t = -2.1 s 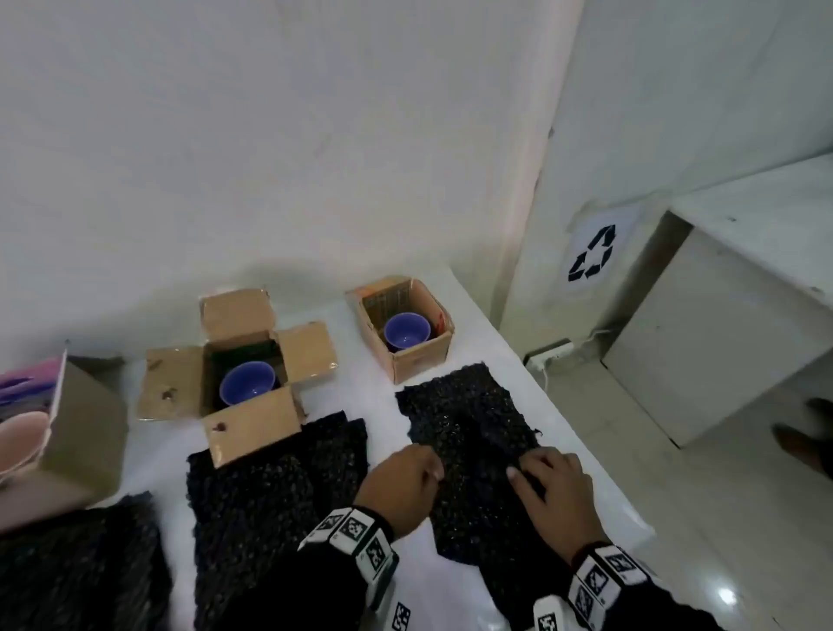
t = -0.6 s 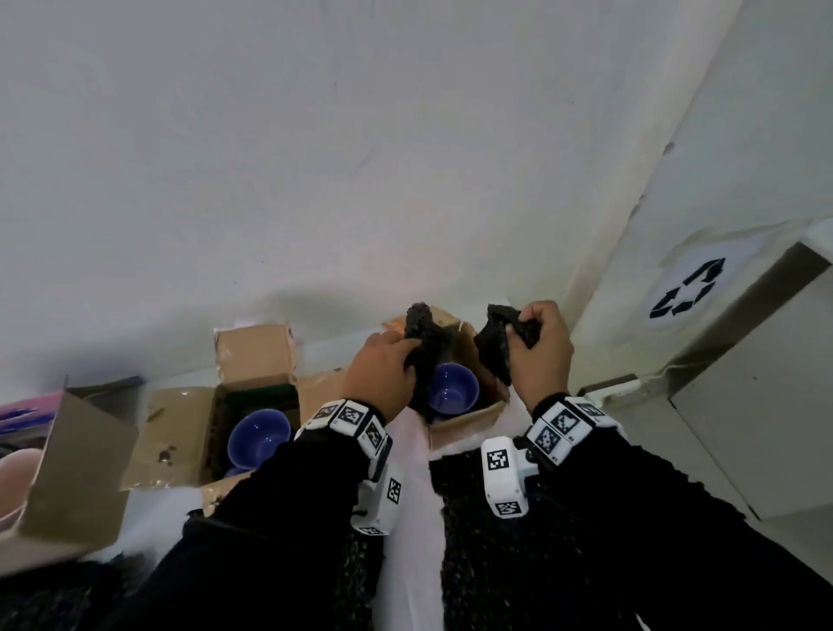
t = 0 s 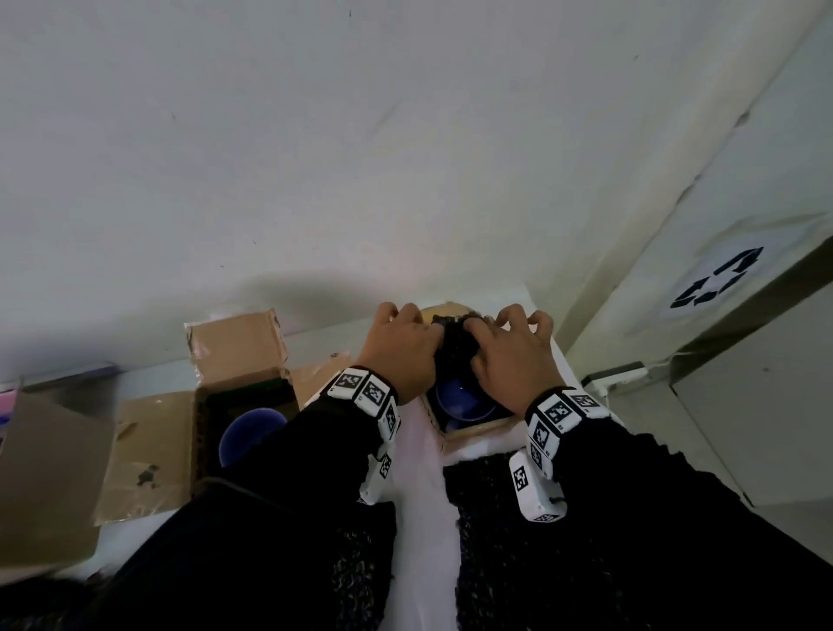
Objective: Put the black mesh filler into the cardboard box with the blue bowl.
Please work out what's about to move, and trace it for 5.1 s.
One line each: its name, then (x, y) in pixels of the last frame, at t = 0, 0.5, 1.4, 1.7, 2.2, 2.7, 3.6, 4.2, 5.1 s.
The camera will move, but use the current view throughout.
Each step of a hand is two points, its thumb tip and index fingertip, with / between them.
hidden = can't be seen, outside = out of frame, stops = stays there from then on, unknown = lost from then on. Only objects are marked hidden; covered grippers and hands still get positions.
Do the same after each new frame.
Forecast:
black mesh sheet: (508, 546) (508, 546) (508, 546) (497, 550) (497, 475) (484, 443) (453, 389) (452, 406) (457, 410)
left hand: (433, 351)/(431, 347) (424, 355)/(433, 343) (450, 393)/(444, 370) (483, 496)/(480, 481) (566, 621)/(486, 499) (478, 513)/(515, 488) (425, 407)/(452, 366) (453, 419)/(447, 400) (426, 441)/(438, 439)
right hand: (482, 358)/(475, 338) (486, 358)/(485, 348) (508, 367)/(499, 363) (526, 534)/(545, 509) (561, 530)/(577, 538) (533, 550)/(528, 503) (503, 414)/(485, 390) (491, 408)/(470, 422) (501, 440)/(489, 438)

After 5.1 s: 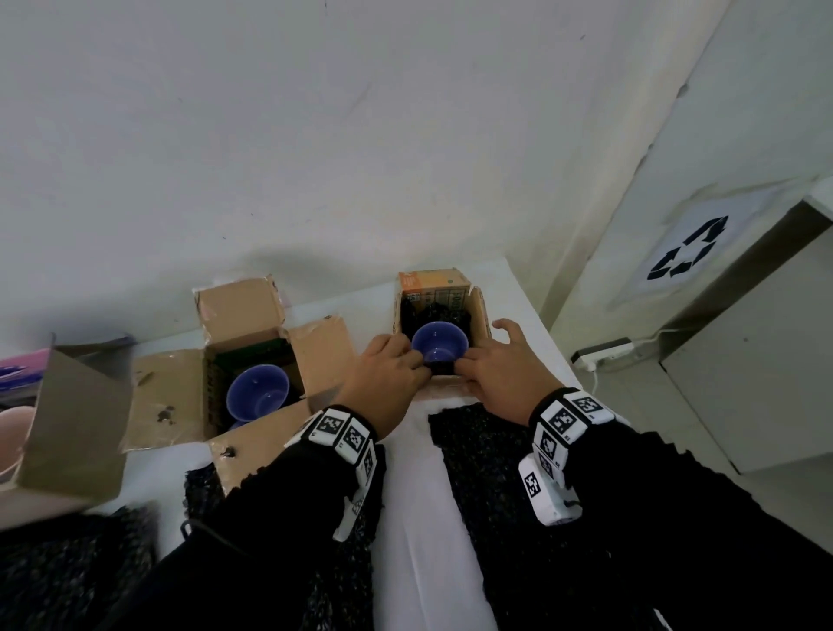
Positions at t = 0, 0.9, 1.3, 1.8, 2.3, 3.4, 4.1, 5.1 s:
black mesh sheet: (514, 520) (514, 520) (524, 529) (529, 514) (491, 475) (474, 339) (469, 354) (476, 353)
left hand: (410, 388)/(421, 386) (387, 387)/(407, 377) (404, 403)/(418, 379) (521, 535)/(484, 432) (453, 466)/(453, 450) (470, 379)/(468, 379) (427, 391)/(442, 383) (440, 394)/(457, 384)
right hand: (478, 387)/(468, 386) (487, 390)/(471, 377) (513, 502)/(508, 443) (541, 438)/(543, 425) (482, 481)/(517, 474) (487, 315)/(469, 315) (483, 338)/(494, 343) (469, 387)/(478, 363)

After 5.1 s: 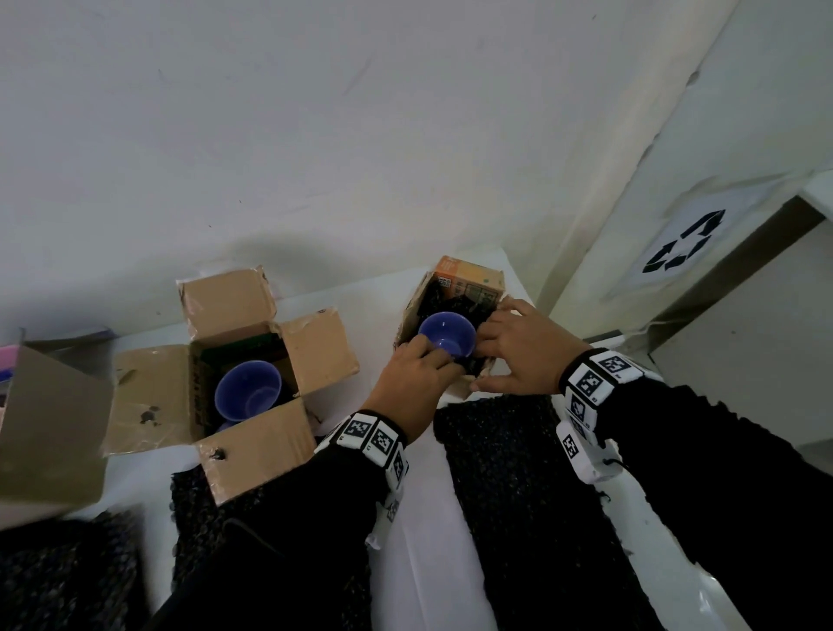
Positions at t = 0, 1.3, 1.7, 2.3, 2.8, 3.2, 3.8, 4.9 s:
small cardboard box: (452, 325) (450, 326) (448, 324) (455, 337) (455, 337) (455, 337) (455, 337) (431, 318)
black mesh sheet: (534, 514) (534, 514) (534, 514) (552, 550) (551, 541) (532, 482) (508, 421) (427, 327)
left hand: (440, 391)/(457, 380) (429, 392)/(450, 381) (440, 395)/(453, 377) (467, 422)/(473, 373) (514, 476)/(475, 406) (470, 396)/(459, 394) (454, 425)/(468, 396) (430, 367)/(410, 371)
right hand: (470, 384)/(478, 359) (467, 341)/(485, 328) (467, 340)/(484, 329) (523, 464)/(539, 439) (540, 466)/(528, 459) (536, 470)/(532, 451) (537, 439)/(533, 417) (441, 301)/(423, 305)

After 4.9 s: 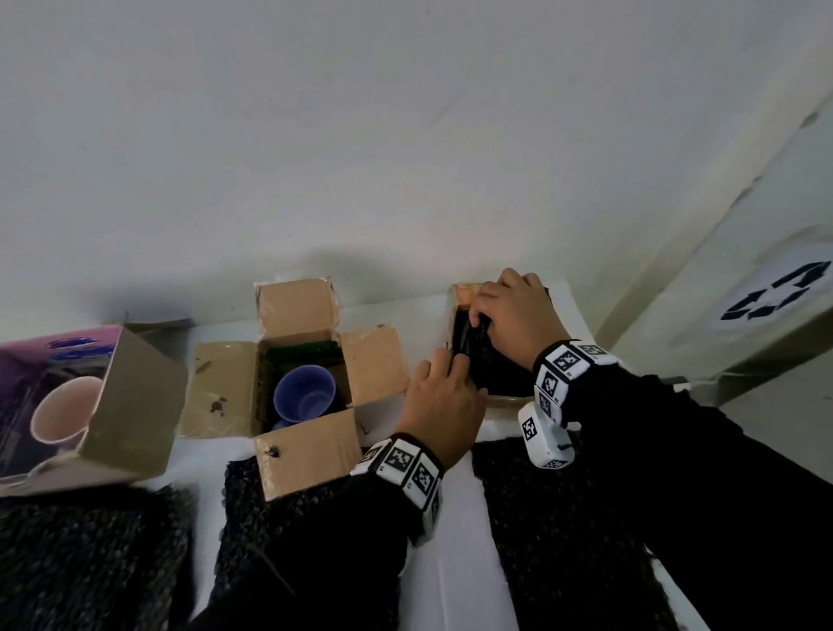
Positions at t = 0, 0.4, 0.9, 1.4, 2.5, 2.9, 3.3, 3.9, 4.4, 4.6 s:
small cardboard box: (488, 346) (485, 351) (492, 354) (489, 358) (483, 363) (485, 362) (477, 362) (466, 362) (471, 369) (475, 369)
blue bowl: hidden hidden hidden hidden (484, 372) (485, 370) (485, 375) (466, 387) stops
black mesh sheet: (484, 356) (480, 356) (485, 358) (483, 365) (476, 349) (475, 347) (480, 398) (475, 406) (467, 405) (468, 405)
left hand: (482, 396)/(461, 396) (440, 379)/(446, 366) (472, 389)/(445, 386) (440, 382)/(450, 371) (454, 369)/(452, 363) (445, 371)/(464, 362) (475, 388)/(464, 380) (450, 422)/(454, 401) (442, 418)/(436, 412) (429, 412)/(449, 399)
right hand: (499, 329)/(481, 331) (476, 330)/(472, 324) (478, 349)/(455, 340) (498, 353)/(468, 345) (496, 335)/(492, 337) (506, 345)/(493, 337) (511, 369)/(490, 363) (466, 414)/(468, 398) (484, 434)/(488, 421) (487, 422)/(485, 407)

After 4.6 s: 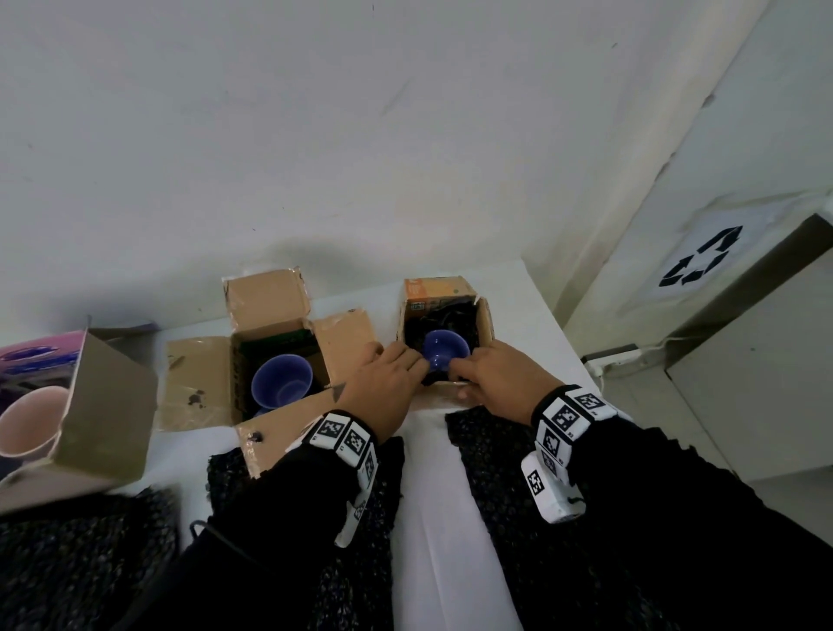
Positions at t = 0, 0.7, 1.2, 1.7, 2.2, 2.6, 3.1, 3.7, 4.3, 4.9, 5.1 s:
small cardboard box: (444, 341) (445, 356) (411, 335) (399, 322) (406, 323) (411, 320) (444, 347) stops
black mesh sheet: (440, 373) (439, 378) (437, 353) (430, 356) (433, 372) (428, 373) (433, 375) stops
left hand: (405, 385)/(423, 373) (414, 383)/(414, 379) (397, 397)/(409, 383) (402, 382)/(405, 365) (412, 383)/(407, 370) (420, 384)/(419, 366) (414, 396)/(418, 378) (399, 399)/(422, 377) (405, 382)/(420, 371) (396, 399)/(417, 384) (396, 399)/(417, 382)
right hand: (459, 389)/(456, 376) (453, 386)/(450, 390) (442, 360)/(413, 339) (428, 360)/(409, 337) (457, 340)/(444, 315) (429, 358)/(432, 339) (448, 378)/(432, 366) (473, 394)/(465, 382) (494, 402)/(472, 385) (445, 386)/(438, 373) (449, 387)/(438, 380)

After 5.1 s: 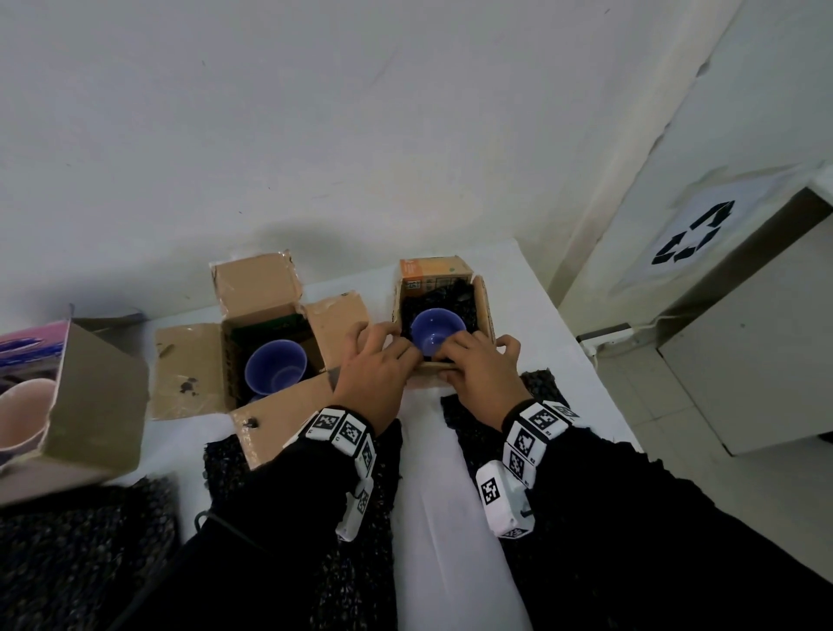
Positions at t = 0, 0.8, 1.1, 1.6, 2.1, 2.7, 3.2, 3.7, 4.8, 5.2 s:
small cardboard box: (441, 319) (434, 321) (429, 318) (429, 310) (447, 326) (464, 366) stops
black mesh sheet: (433, 358) (434, 359) (434, 357) (438, 354) (453, 354) (465, 352) hidden hidden hidden hidden
black mesh sheet: (536, 507) (536, 507) (536, 507) (536, 507) (536, 507) (558, 543) (615, 585) (586, 428) (449, 297) (450, 290)
left hand: (393, 381)/(414, 364) (428, 366)/(421, 364) (418, 348)/(415, 314) (429, 357)/(416, 346) (414, 378)/(429, 369) (460, 414)/(454, 370) (473, 404)/(455, 353) (385, 248)/(395, 222) (439, 342)/(423, 354) (413, 344)/(419, 340)
right hand: (446, 368)/(435, 361) (430, 367)/(446, 366) (450, 330)/(450, 288) (451, 326)/(463, 311) (468, 339)/(470, 315) (545, 439)/(564, 406) (537, 411)/(542, 371) (525, 213)/(529, 189) (434, 373)/(450, 351) (454, 348)/(455, 337)

